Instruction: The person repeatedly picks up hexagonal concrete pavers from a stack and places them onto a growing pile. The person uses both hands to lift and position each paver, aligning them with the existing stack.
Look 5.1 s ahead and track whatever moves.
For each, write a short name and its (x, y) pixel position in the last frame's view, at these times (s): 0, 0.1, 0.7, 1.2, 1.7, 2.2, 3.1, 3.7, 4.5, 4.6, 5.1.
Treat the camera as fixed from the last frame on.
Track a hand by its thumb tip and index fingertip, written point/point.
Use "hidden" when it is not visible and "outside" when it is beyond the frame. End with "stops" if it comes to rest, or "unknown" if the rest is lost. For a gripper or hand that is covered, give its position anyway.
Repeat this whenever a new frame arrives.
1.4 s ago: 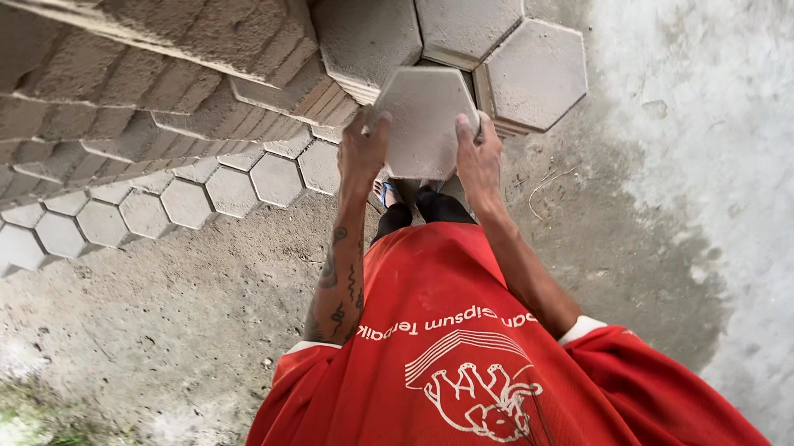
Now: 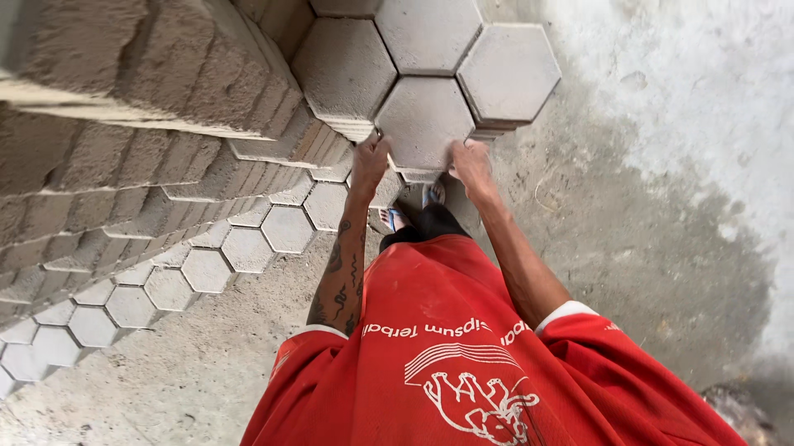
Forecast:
hexagonal concrete paver: hidden hidden outside outside outside outside (37, 166) (320, 241) (356, 174) stops
left hand: (389, 141)/(392, 148) (382, 149)/(383, 153) (113, 213)/(76, 169) outside outside outside (62, 219)/outside (296, 262)/(278, 241) (331, 185)/(327, 171) (333, 184)/(330, 173) (334, 181)/(336, 174)
right hand: (453, 150)/(448, 152) (445, 154)/(449, 148) (267, 132)/(277, 75) outside (23, 143)/(108, 97) outside (116, 143)/(111, 36) (350, 242)/(368, 217) (373, 182)/(383, 173) (373, 184)/(382, 173) (376, 187)/(374, 193)

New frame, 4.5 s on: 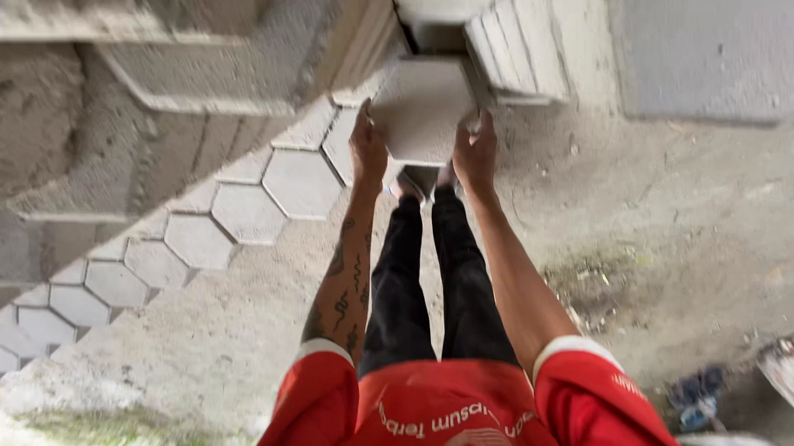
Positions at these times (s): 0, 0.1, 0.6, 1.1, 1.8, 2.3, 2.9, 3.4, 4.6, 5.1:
hexagonal concrete paver: (424, 109) (423, 110) (420, 98) (427, 85) (423, 68) stops
left hand: (375, 128)/(365, 101) (377, 124)/(369, 101) (377, 116)/(378, 101) (382, 110)/(379, 118) (374, 191)/(377, 190) outside/(283, 283) unknown
right hand: (460, 127)/(475, 104) (457, 127)/(472, 103) (452, 127)/(447, 137) (465, 112)/(466, 130) (443, 209)/(477, 188) (498, 391)/(473, 302) unknown

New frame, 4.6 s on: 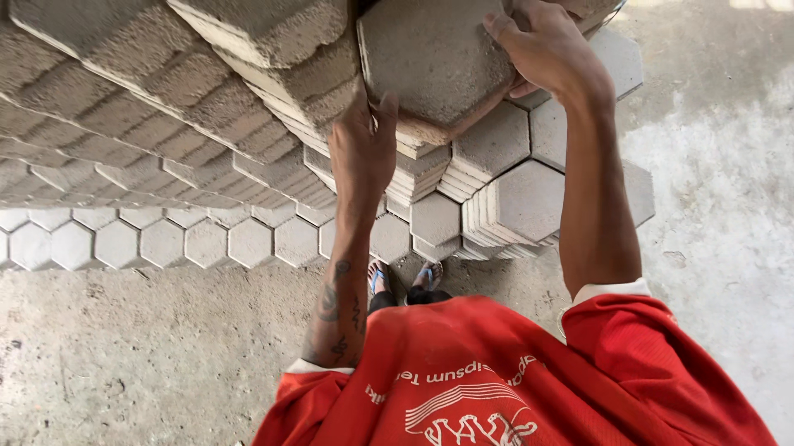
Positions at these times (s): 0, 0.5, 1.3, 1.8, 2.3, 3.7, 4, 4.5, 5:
hexagonal concrete paver: (437, 59) (440, 79) (446, 225) (437, 238) (435, 236) (442, 213) stops
hexagonal concrete paver: hidden hidden hidden hidden hidden (420, 45) (420, 45) (428, 77) (426, 85)
left hand: (390, 98)/(379, 87) (390, 115)/(390, 129) (402, 230)/(396, 209) (416, 230)/(416, 218) (416, 230)/(415, 238) (384, 186)/(388, 178) (383, 137)/(366, 109) (387, 129)/(366, 101) (404, 142)/(379, 117)
right hand: (490, 18)/(487, 36) (490, 45)/(503, 36) (474, 242)/(495, 228) (448, 247)/(466, 247) (445, 251)/(448, 255) (451, 177)/(443, 187) (487, 44)/(491, 80) (496, 113)/(495, 150) (463, 62)/(499, 40)

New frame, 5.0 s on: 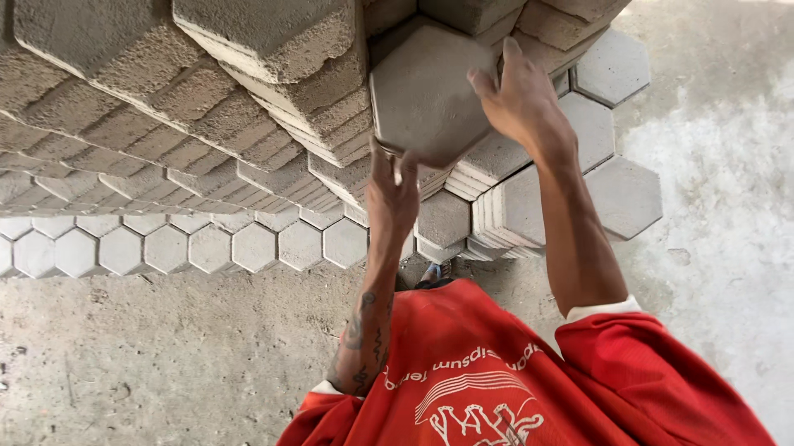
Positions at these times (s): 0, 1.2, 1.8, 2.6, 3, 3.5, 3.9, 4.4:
hexagonal concrete paver: (432, 92) (446, 242) (446, 225) (451, 214) stops
hexagonal concrete paver: hidden hidden hidden hidden (421, 77) (421, 77) (429, 106) (429, 110)
left hand: (411, 153)/(385, 127) (414, 252)/(405, 226) (423, 227)/(418, 207) (424, 216)/(423, 222) (427, 223)/(421, 223) (400, 151)/(390, 138) (385, 137)/(378, 113) (389, 150)/(381, 134)
right hand: (472, 71)/(508, 46) (467, 256)/(486, 245) (461, 233)/(475, 231) (467, 232)/(458, 238) (450, 216)/(459, 218) (467, 70)/(475, 95) (473, 108)/(512, 80) (478, 68)/(488, 53)

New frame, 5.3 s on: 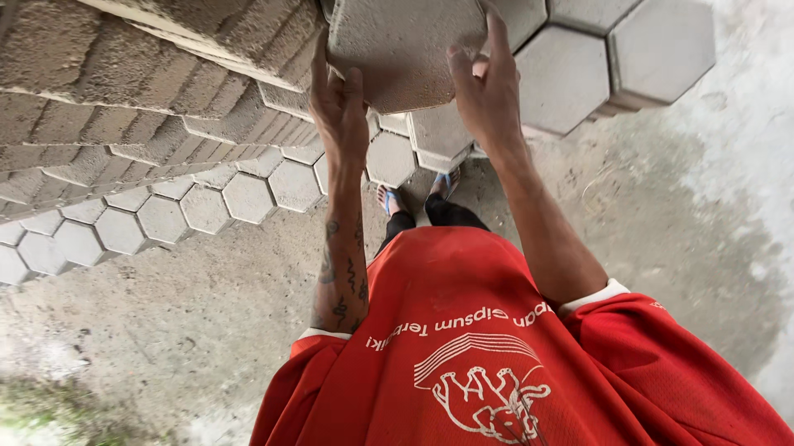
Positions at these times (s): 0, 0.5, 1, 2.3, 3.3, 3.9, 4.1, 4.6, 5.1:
hexagonal concrete paver: (404, 50) (445, 155) (449, 133) (445, 91) (445, 91) (445, 91) (445, 91) hidden hidden
hexagonal concrete paver: hidden hidden hidden outside outside (439, 105) (450, 140) (449, 129) (454, 110)
left hand: (354, 70)/(322, 33) (405, 166)/(398, 142) (417, 141)/(412, 120) (385, 99)/(390, 98) (360, 54)/(362, 47) (393, 118)/(376, 97) (412, 140)/(402, 124) (421, 131)/(399, 118) (419, 132)/(417, 138)
right hand: (457, 47)/(483, 2) (471, 162)/(487, 154) (471, 143)/(489, 139) outside outside (476, 120)/(490, 101) (477, 152)/(491, 139) (468, 151)/(489, 153) (471, 145)/(474, 159)

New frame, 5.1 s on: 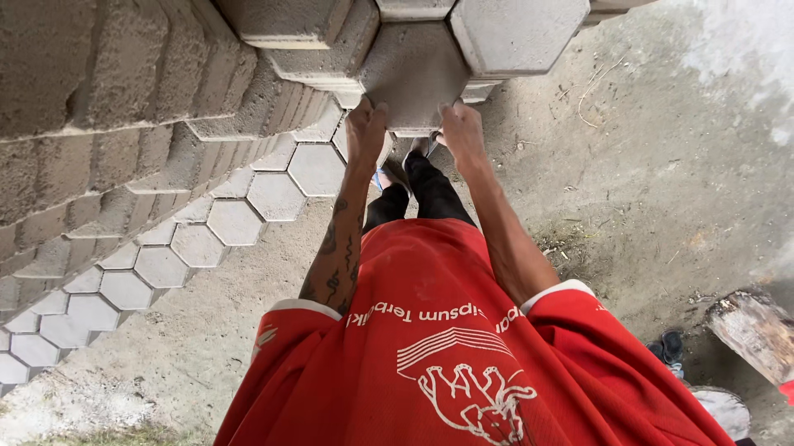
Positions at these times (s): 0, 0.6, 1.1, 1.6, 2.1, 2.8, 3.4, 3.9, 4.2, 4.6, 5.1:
hexagonal concrete paver: (413, 74) (385, 97) (385, 97) (385, 97) hidden hidden hidden hidden hidden hidden hidden
hexagonal concrete paver: hidden outside outside (306, 8) (396, 88) (428, 108) (423, 71) (416, 81) stops
left hand: (382, 108)/(382, 115) (307, 93)/(309, 76) (288, 76)/(295, 99) (323, 95)/(291, 87) (354, 122)/(328, 104) (424, 176)/(409, 121) (404, 134)/(406, 92) (394, 139)/(385, 100) (271, 169)/(246, 140) outside outside
right hand: (446, 108)/(453, 123) outside (354, 38)/(366, 14) unknown

